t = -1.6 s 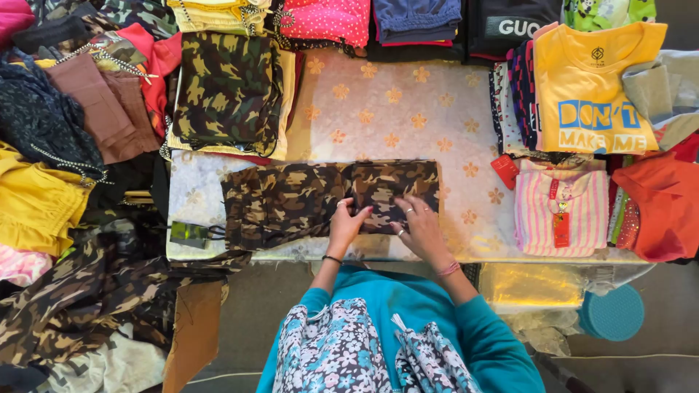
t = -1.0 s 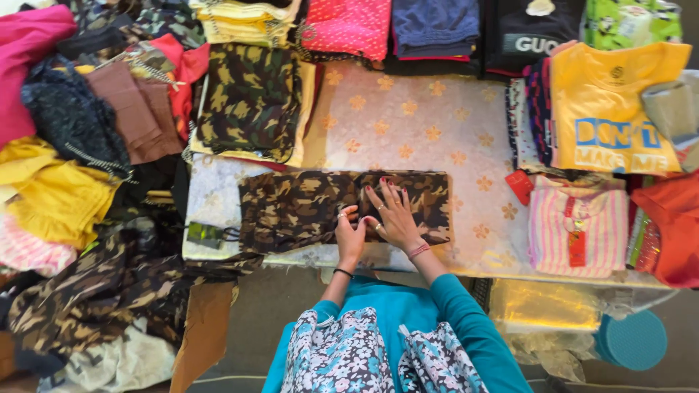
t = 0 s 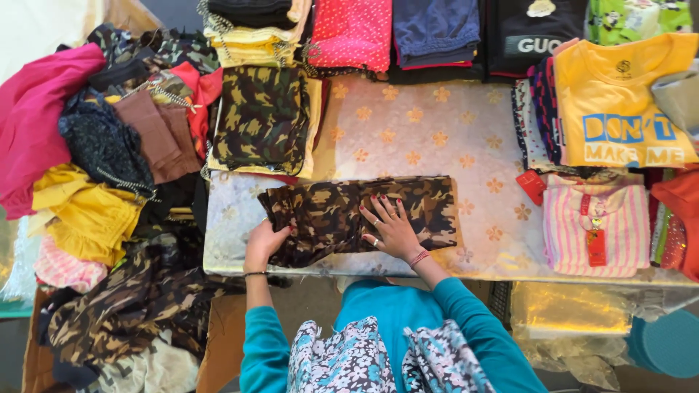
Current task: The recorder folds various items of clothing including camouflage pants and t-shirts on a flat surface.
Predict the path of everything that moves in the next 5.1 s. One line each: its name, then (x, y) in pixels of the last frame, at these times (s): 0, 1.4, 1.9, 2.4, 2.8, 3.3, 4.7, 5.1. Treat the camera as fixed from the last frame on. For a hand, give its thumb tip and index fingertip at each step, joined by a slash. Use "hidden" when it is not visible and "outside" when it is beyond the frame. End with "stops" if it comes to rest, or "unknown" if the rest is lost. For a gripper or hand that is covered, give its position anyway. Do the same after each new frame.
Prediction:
brown camouflage pants: (355, 218) (409, 212) (394, 215) (356, 222) (257, 59) (278, 102) (273, 114) (273, 114)
brown camouflage pants: (126, 300) (126, 300) (126, 300) (126, 300) (126, 300) (126, 300) (126, 300) (156, 281)
left hand: (290, 228)/(276, 226) (383, 217)/(371, 193) (375, 221)/(357, 182) (335, 223)/(331, 199) (237, 84)/(228, 63) (255, 154)/(258, 140) (274, 118)/(255, 92) (174, 281)/(136, 282)
right hand: (364, 237)/(362, 207) (439, 227)/(439, 199) (407, 228)/(384, 196) (393, 230)/(374, 208) (311, 89)/(293, 60) (313, 154)/(294, 136) (293, 162)/(299, 133) (381, 214)/(390, 199)

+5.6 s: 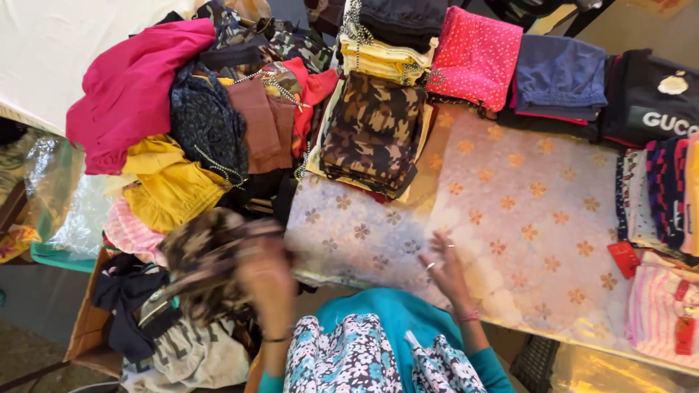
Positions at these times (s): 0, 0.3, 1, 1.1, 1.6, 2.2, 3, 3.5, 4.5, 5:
brown camouflage pants: (218, 262) (354, 230) (478, 242) (487, 245) (507, 277) (523, 247) (527, 280) (571, 244) (585, 159) (520, 227)
left hand: (287, 255)/(275, 241) (491, 330)/(509, 302) (422, 269)/(400, 250) (432, 275)/(422, 257) (465, 296)/(476, 282) (467, 229)/(455, 211) (493, 261)/(504, 243) (587, 209)/(593, 187) (680, 77)/outside (450, 203)/(420, 189)
right hand: (420, 258)/(436, 232) (483, 260)/(464, 247) (494, 277)/(504, 261) (482, 280)/(490, 262) (489, 256)/(477, 242) (546, 231)/(546, 220) (508, 273)/(504, 251) (540, 273)/(542, 263) (585, 239)/(592, 243) (603, 276)/(609, 266)

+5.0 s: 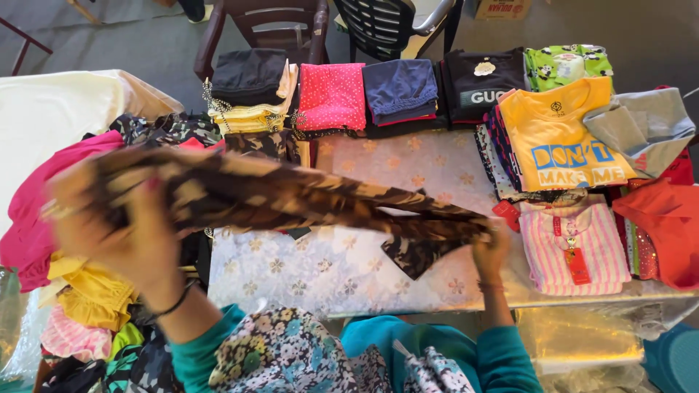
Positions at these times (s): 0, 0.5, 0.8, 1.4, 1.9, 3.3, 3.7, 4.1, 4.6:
brown camouflage pants: (289, 196) (271, 257) (277, 288) (321, 229) (333, 235) (339, 262) (335, 268) (344, 270) (346, 267)
left hand: (136, 178)/(91, 171) (65, 262)/(40, 263) (30, 301)/(16, 307) (144, 263)/(140, 251) (132, 270)/(134, 266) (270, 301)/(263, 303) (291, 306)/(288, 304) (307, 306)/(301, 303) (274, 300)/(262, 302)
right hand: (479, 234)/(478, 224) (488, 270)/(490, 258) (531, 275)/(530, 265) (526, 224)/(524, 213) (536, 216)/(539, 212) (494, 270)/(491, 260) (496, 280)/(492, 271) (501, 290)/(497, 283) (444, 273)/(453, 249)

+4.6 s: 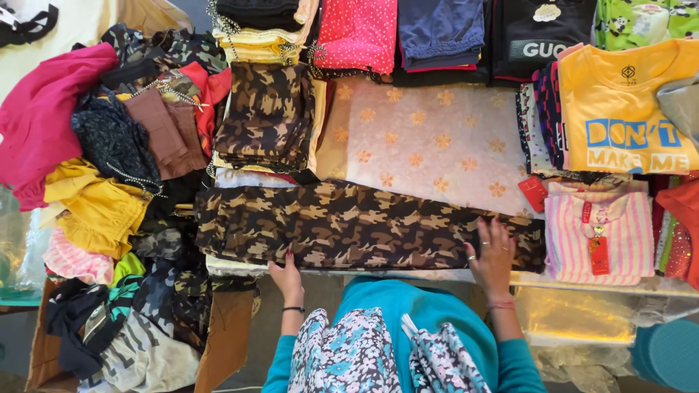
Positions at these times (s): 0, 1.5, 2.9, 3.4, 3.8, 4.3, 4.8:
brown camouflage pants: (366, 227) (296, 223) (365, 225) (369, 222) (379, 230) (377, 229) (363, 225)
left hand: (289, 251)/(276, 250) (181, 262)/(114, 223) (278, 230)/(262, 226) (323, 278)/(322, 262) (318, 275)/(321, 264) (323, 249)/(323, 243) (325, 244)/(321, 238)
right hand: (470, 247)/(484, 224) (439, 273)/(431, 252) (520, 207)/(542, 201) (537, 233)/(551, 222) (556, 247)/(572, 242) (551, 245)/(566, 239) (391, 252)/(390, 229)

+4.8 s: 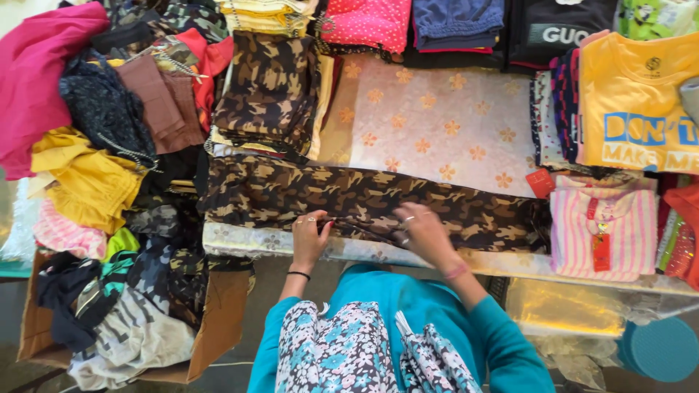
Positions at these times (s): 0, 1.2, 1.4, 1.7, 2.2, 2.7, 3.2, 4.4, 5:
left hand: (331, 223)/(326, 217) (233, 215)/(230, 199) (230, 217)/(230, 201) (228, 219)/(232, 214) (282, 240)/(274, 220) (230, 214)/(230, 199) (210, 214)/(212, 199) (236, 172)/(221, 163) (344, 169)/(344, 159)
right hand: (399, 234)/(400, 211) (361, 250)/(357, 233) (354, 247)/(350, 228) (336, 253)/(333, 244) (337, 241)/(339, 233) (378, 247)/(373, 233) (500, 249)/(497, 232) (573, 209)/(574, 206) (573, 201)/(581, 200)

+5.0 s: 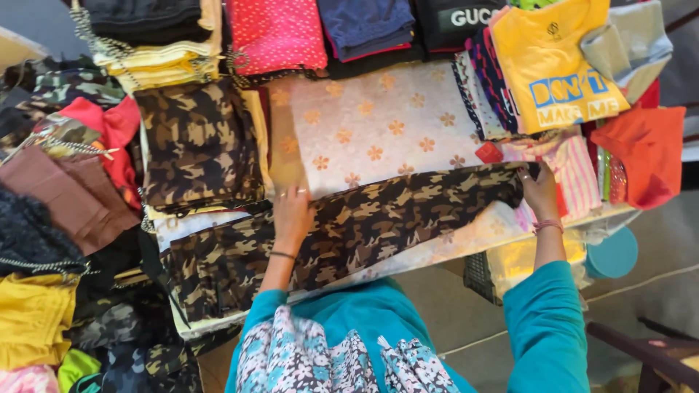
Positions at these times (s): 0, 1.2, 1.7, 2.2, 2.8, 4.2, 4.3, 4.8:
brown camouflage pants: (355, 229) (314, 240) (312, 240) (312, 246) (306, 247) (323, 249) stops
left hand: (309, 206)/(306, 196) (345, 218)/(353, 218) (331, 206)/(327, 196) (324, 229)/(322, 215) (332, 238)/(323, 213) (352, 243)/(339, 216) (347, 246)/(338, 216) (347, 238)/(341, 215)
right hand: (519, 170)/(523, 166) (400, 218)/(406, 203) (393, 218)/(399, 202) (430, 214)/(435, 202) (424, 200)/(443, 191) (356, 242)/(360, 221) (354, 242)/(358, 221) (349, 237)/(343, 216)

